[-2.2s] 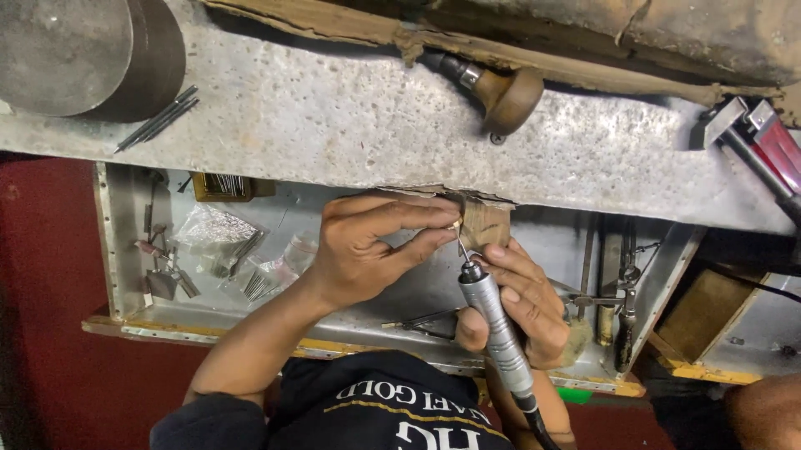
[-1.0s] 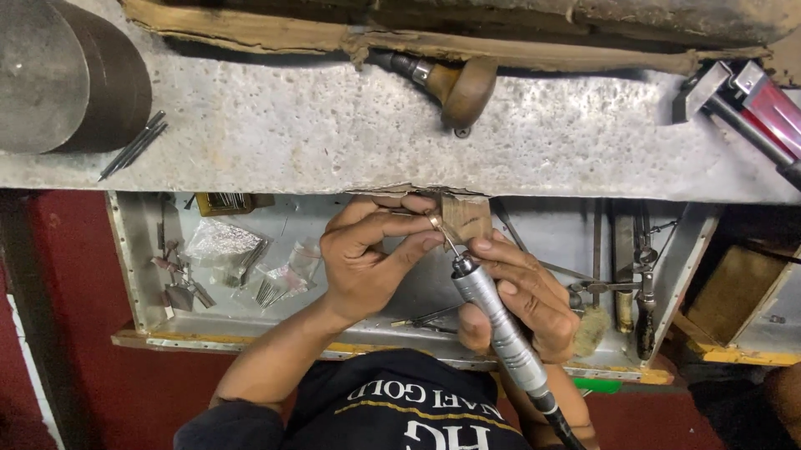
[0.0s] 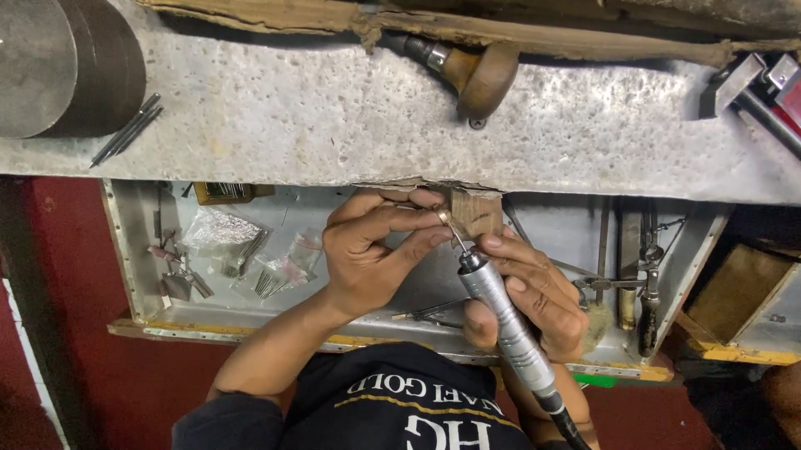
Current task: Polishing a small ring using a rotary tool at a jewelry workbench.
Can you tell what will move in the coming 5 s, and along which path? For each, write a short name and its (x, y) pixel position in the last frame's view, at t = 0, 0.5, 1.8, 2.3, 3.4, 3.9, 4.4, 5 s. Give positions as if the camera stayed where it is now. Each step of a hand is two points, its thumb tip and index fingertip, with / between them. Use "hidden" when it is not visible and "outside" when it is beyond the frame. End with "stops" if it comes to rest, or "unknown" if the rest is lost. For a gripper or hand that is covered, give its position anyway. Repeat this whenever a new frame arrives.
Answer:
silver rotary tool handpiece: (506, 324) (506, 324) (506, 323) (506, 323) (522, 325) stops
left hand: (444, 232)/(438, 214) (443, 232)/(436, 215) (443, 233)/(437, 213) (443, 231)/(437, 212) (432, 234)/(421, 203) (446, 236)/(438, 217) (442, 229)/(446, 215) (435, 222)/(446, 217)
right hand: (472, 313)/(492, 288) (474, 312)/(493, 288) (471, 318)/(492, 288) (472, 313)/(492, 285) (488, 320)/(506, 284) (490, 314)/(503, 283) stops

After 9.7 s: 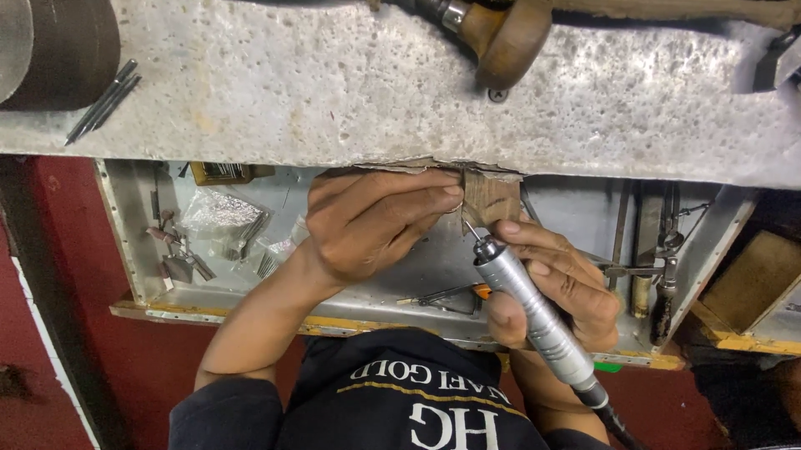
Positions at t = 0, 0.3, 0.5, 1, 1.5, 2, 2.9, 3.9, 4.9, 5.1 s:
left hand: (450, 200)/(456, 198) (451, 198)/(455, 197) (445, 198)/(451, 198) (447, 209)/(452, 208) (443, 209)/(449, 202) (442, 211)/(447, 203) (441, 209)/(447, 201) (443, 215)/(448, 202) (441, 202)/(450, 199) (439, 202)/(450, 200)
right hand: (495, 302)/(516, 269) (499, 307)/(517, 269) (503, 310)/(520, 268) (506, 303)/(518, 266) (503, 304)/(533, 263) (505, 304)/(531, 263) (503, 312)/(530, 265) stops

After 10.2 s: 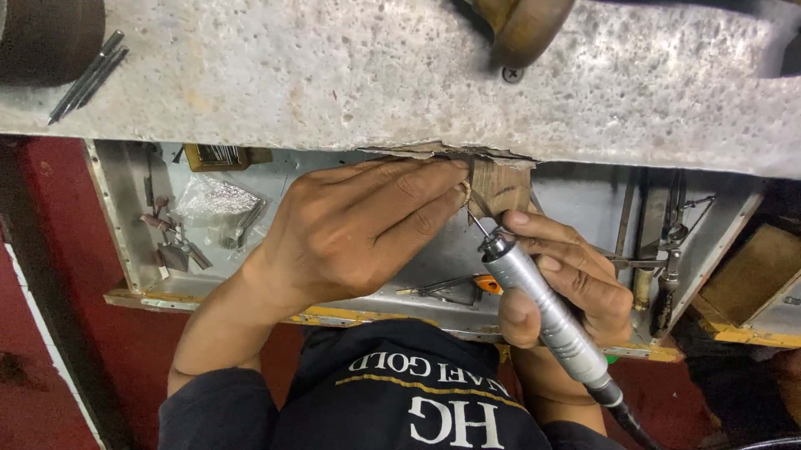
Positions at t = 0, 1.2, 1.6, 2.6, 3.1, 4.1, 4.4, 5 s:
small gold ring: (464, 193) (465, 193) (465, 194) (464, 195) (465, 195) (464, 195) (464, 197) (515, 295)
silver rotary tool handpiece: (544, 307) (545, 308) (544, 309) (543, 309) (543, 309) (544, 310) (551, 313) (603, 349)
left hand: (449, 194)/(454, 197) (447, 197)/(456, 197) (448, 195)/(453, 197) (447, 196)/(453, 199) (449, 194)/(453, 198) (447, 195)/(454, 201) (455, 201)/(455, 200) (499, 323)/(501, 293)
right hand: (516, 301)/(542, 263) (516, 304)/(540, 258) (513, 305)/(535, 258) (513, 302)/(535, 262) (514, 305)/(535, 264) (516, 305)/(537, 262) (523, 316)/(544, 264) (521, 307)/(592, 339)

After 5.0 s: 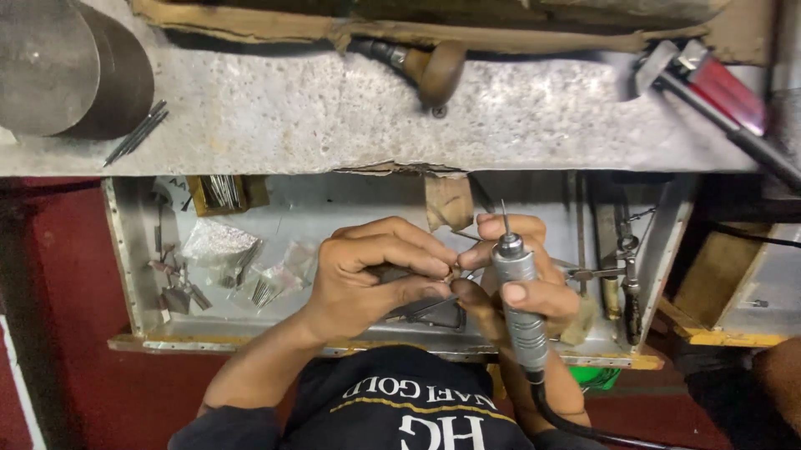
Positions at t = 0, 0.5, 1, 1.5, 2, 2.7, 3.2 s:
small gold ring: (454, 271) (477, 280) (482, 304) (412, 229) (414, 202) (417, 198) (421, 200)
silver rotary tool handpiece: (522, 304) (528, 329) (559, 317) (535, 324) (486, 298) stops
left hand: (446, 296)/(443, 269) (462, 287)/(465, 262) (478, 309)/(485, 298) (412, 223)/(409, 220) (417, 204)/(410, 191) (405, 209)/(407, 196) (415, 213)/(414, 195)
right hand: (464, 284)/(508, 292) (468, 315)/(514, 322) (492, 301)/(554, 311) (510, 347)/(520, 293) (454, 290)/(480, 256) (465, 293)/(474, 254) (457, 297)/(478, 260)

